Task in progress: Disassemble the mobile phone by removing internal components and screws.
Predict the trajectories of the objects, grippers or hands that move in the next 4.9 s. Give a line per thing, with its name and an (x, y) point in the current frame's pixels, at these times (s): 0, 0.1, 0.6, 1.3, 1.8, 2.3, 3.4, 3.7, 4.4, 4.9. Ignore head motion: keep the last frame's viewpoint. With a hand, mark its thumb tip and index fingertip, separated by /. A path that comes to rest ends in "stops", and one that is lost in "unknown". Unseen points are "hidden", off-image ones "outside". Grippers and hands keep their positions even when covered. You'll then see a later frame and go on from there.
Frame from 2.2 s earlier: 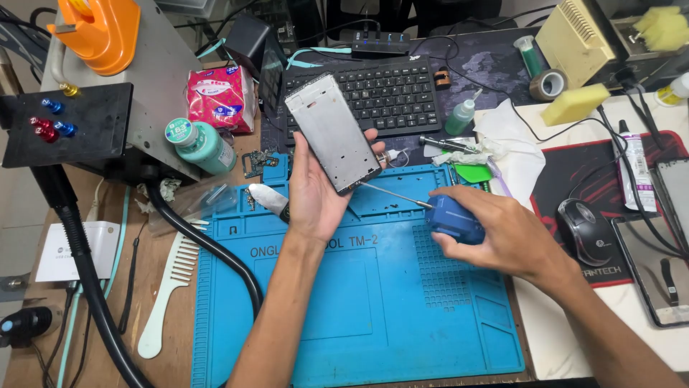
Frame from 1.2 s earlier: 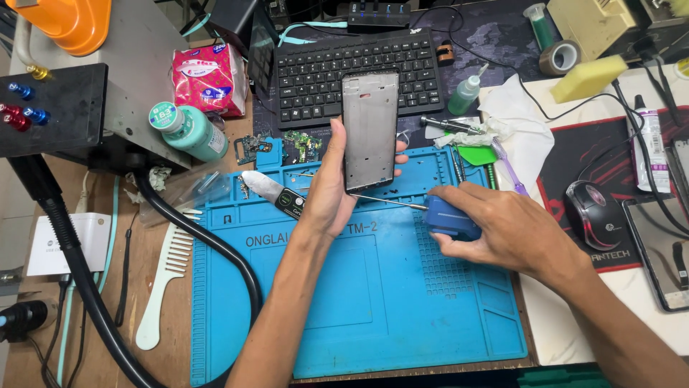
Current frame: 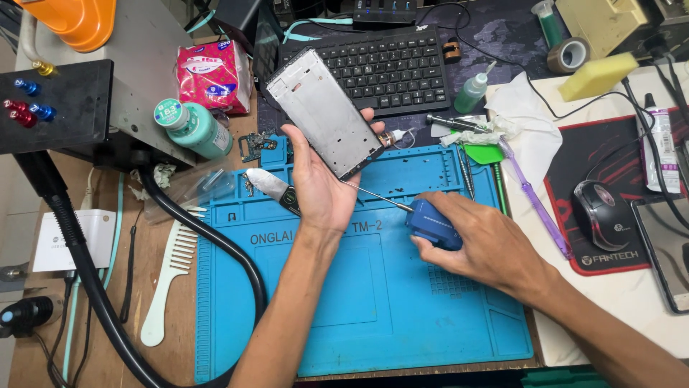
silver and black phone frame: (324, 114) (327, 115) (329, 114) (331, 123) (322, 124) (323, 126) (325, 129) (323, 136) (329, 138) (332, 138)
blue electric rotary tool with thin metal shaft: (433, 224) (431, 224) (429, 224) (447, 213) (441, 219) (446, 216) (436, 222) (458, 211) (443, 220) (467, 205)
left hand: (286, 125)/(344, 98) (288, 125)/(345, 98) (288, 125)/(347, 97) (335, 132)/(295, 107) (331, 132)/(297, 101) (334, 134)/(310, 103) (335, 136)/(310, 103) (333, 133)/(312, 99) (333, 133)/(316, 100) (324, 126)/(321, 98)
right hand: (415, 244)/(418, 198) (413, 243)/(416, 201) (411, 244)/(415, 199) (428, 232)/(431, 192) (423, 235)/(432, 199) (426, 232)/(436, 194) (415, 240)/(424, 198) (436, 232)/(448, 183) (424, 238)/(430, 198) (447, 224)/(451, 178)

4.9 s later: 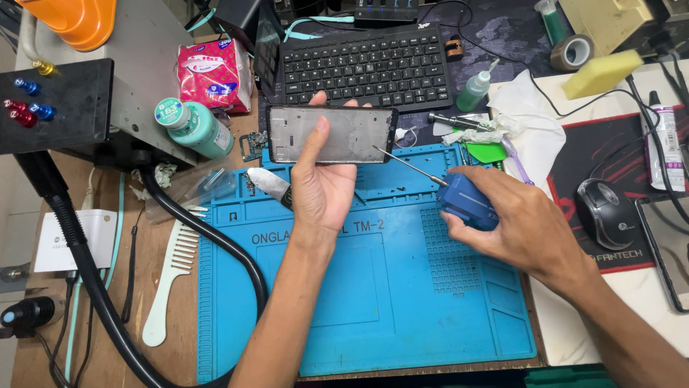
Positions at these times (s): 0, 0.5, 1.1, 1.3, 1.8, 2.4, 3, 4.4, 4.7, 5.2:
silver and black phone frame: (332, 135) (337, 138) (344, 138) (343, 137) (332, 132) (334, 134) (384, 182) (388, 197) stops
blue electric rotary tool with thin metal shaft: (467, 202) (454, 210) (443, 213) (455, 208) (480, 197) (495, 185) (491, 190) (481, 198) (484, 199) (490, 200)
left hand: (324, 122)/(321, 95) (332, 124)/(329, 100) (337, 124)/(335, 100) (336, 124)/(336, 98) (331, 124)/(322, 96) (328, 122)/(323, 96) (397, 173)/(380, 154) (398, 178)/(387, 180) (395, 183)/(386, 185) (392, 179)/(384, 184)
right hand: (447, 221)/(451, 174) (435, 231)/(439, 185) (426, 233)/(430, 186) (435, 230)/(442, 180) (459, 219)/(466, 169) (472, 205)/(487, 153) (470, 209)/(477, 168) (469, 222)/(460, 176) (471, 223)/(462, 175) (477, 226)/(468, 175)

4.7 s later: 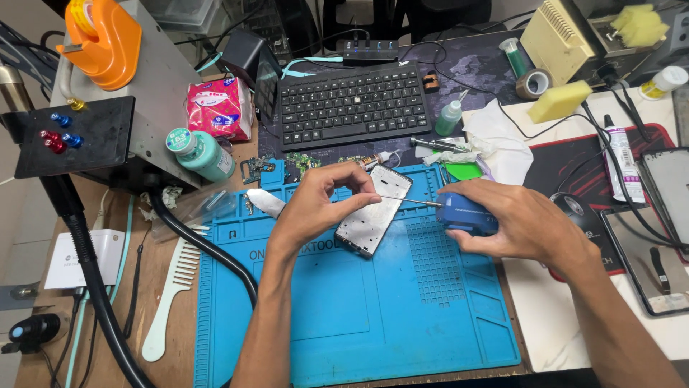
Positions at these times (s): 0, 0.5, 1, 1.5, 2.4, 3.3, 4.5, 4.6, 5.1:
blue electric rotary tool with thin metal shaft: (465, 213) (469, 213) (470, 213) (477, 212) (480, 214) (473, 215) (465, 206) (465, 207) (463, 199)
left hand: (380, 197)/(372, 200) (377, 193)/(370, 198) (369, 186)/(366, 192) (365, 200)/(363, 154) (379, 190)/(372, 200) (386, 200)/(371, 204) (333, 182)/(324, 191) (333, 184)/(324, 191) (386, 218)/(358, 178)
right hand: (454, 236)/(444, 193) (460, 238)/(449, 192) (461, 240)/(451, 192) (466, 238)/(461, 192) (469, 240)/(463, 193) (463, 240)/(457, 190) (451, 230)/(453, 187) (451, 229)/(453, 188) (447, 223)/(456, 175)

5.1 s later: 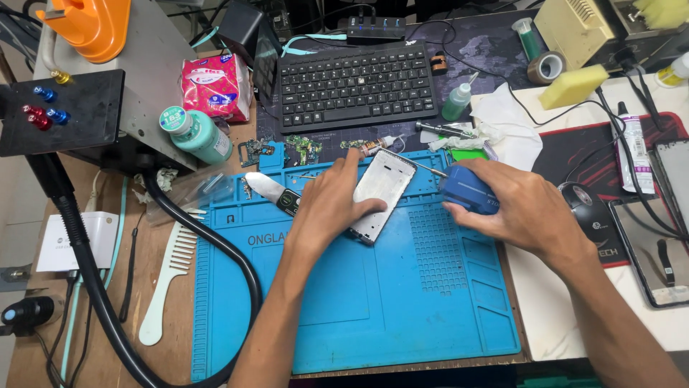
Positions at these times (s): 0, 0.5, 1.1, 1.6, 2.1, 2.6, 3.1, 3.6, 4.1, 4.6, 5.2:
silver and black phone frame: (379, 195) (354, 145) (295, 135) (316, 157) (332, 175) (320, 164) (313, 157) (313, 154) (315, 155) (319, 154) (333, 157)
blue electric rotary tool with thin metal shaft: (467, 190) (473, 186) (447, 248) (446, 249) (440, 250) (444, 248) (454, 245) (459, 247) (458, 246) (459, 246) (463, 237)
left hand: (386, 208)/(358, 166) (349, 141)/(352, 123) (337, 148)/(320, 108) (354, 155)/(339, 131) (361, 160)/(346, 146) (352, 157)/(338, 134) (352, 162)/(334, 132) (347, 170)/(330, 130) (347, 171)/(331, 131) (347, 163)/(338, 130) (343, 147)/(353, 136)
right hand: (450, 214)/(461, 164) (453, 206)/(465, 163) (424, 232)/(411, 234) (424, 228)/(407, 233) (419, 227)/(406, 239) (424, 225)/(412, 237) (426, 228)/(420, 237) (428, 234)/(422, 242) (426, 232)/(422, 241) (426, 232)/(425, 241) (442, 220)/(430, 227)

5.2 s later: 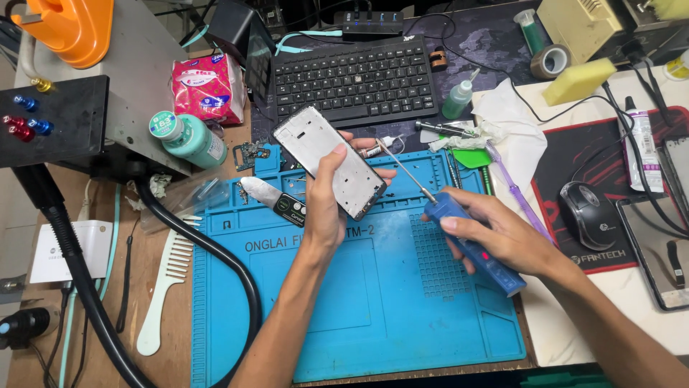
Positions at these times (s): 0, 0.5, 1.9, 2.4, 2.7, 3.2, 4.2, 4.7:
silver and black phone frame: (329, 161) (307, 160) (364, 148) (375, 150) (376, 153) (373, 152) (373, 153) (381, 158)
left hand: (341, 147)/(352, 135) (292, 143)/(327, 121) (350, 144)/(380, 179) (365, 149)/(383, 183) (366, 152)/(383, 184) (353, 146)/(391, 186) (339, 142)/(398, 150) (354, 153)/(400, 179)
right hand: (445, 221)/(433, 228) (456, 225)/(437, 221) (454, 252)/(454, 218) (449, 255)/(454, 228) (449, 257)/(453, 228) (454, 258)/(451, 231) (454, 261)/(449, 239) (449, 265)/(445, 240)

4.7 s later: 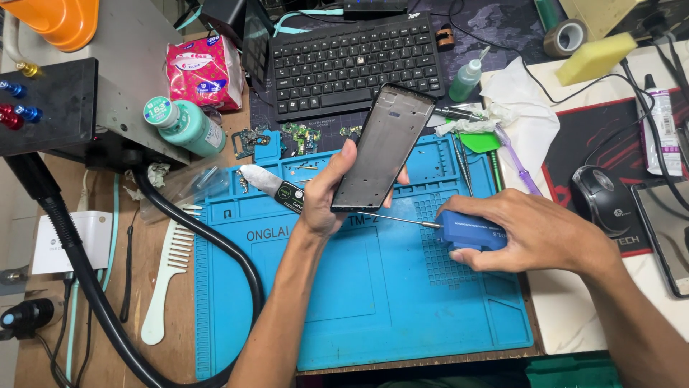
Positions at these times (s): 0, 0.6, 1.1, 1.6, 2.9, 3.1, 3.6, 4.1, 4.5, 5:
blue electric rotary tool with thin metal shaft: (469, 231) (469, 230) (477, 230) (480, 228) (481, 228) (477, 230) (474, 231) (484, 230) (473, 232) (471, 232)
left hand: (354, 142)/(403, 170) (350, 142)/(403, 158) (354, 146)/(403, 174) (372, 146)/(404, 176) (375, 148)/(410, 181) (369, 147)/(412, 180) (348, 139)/(414, 144) (337, 137)/(405, 136) (347, 139)/(412, 146) (349, 138)/(415, 143)
right hand: (454, 258)/(450, 232) (453, 257)/(448, 230) (461, 256)/(461, 236) (463, 254)/(466, 232) (465, 256)/(467, 235) (462, 259)/(460, 234) (458, 259)/(456, 234) (468, 258)/(468, 233) (458, 261)/(457, 233) (456, 260)/(453, 232)

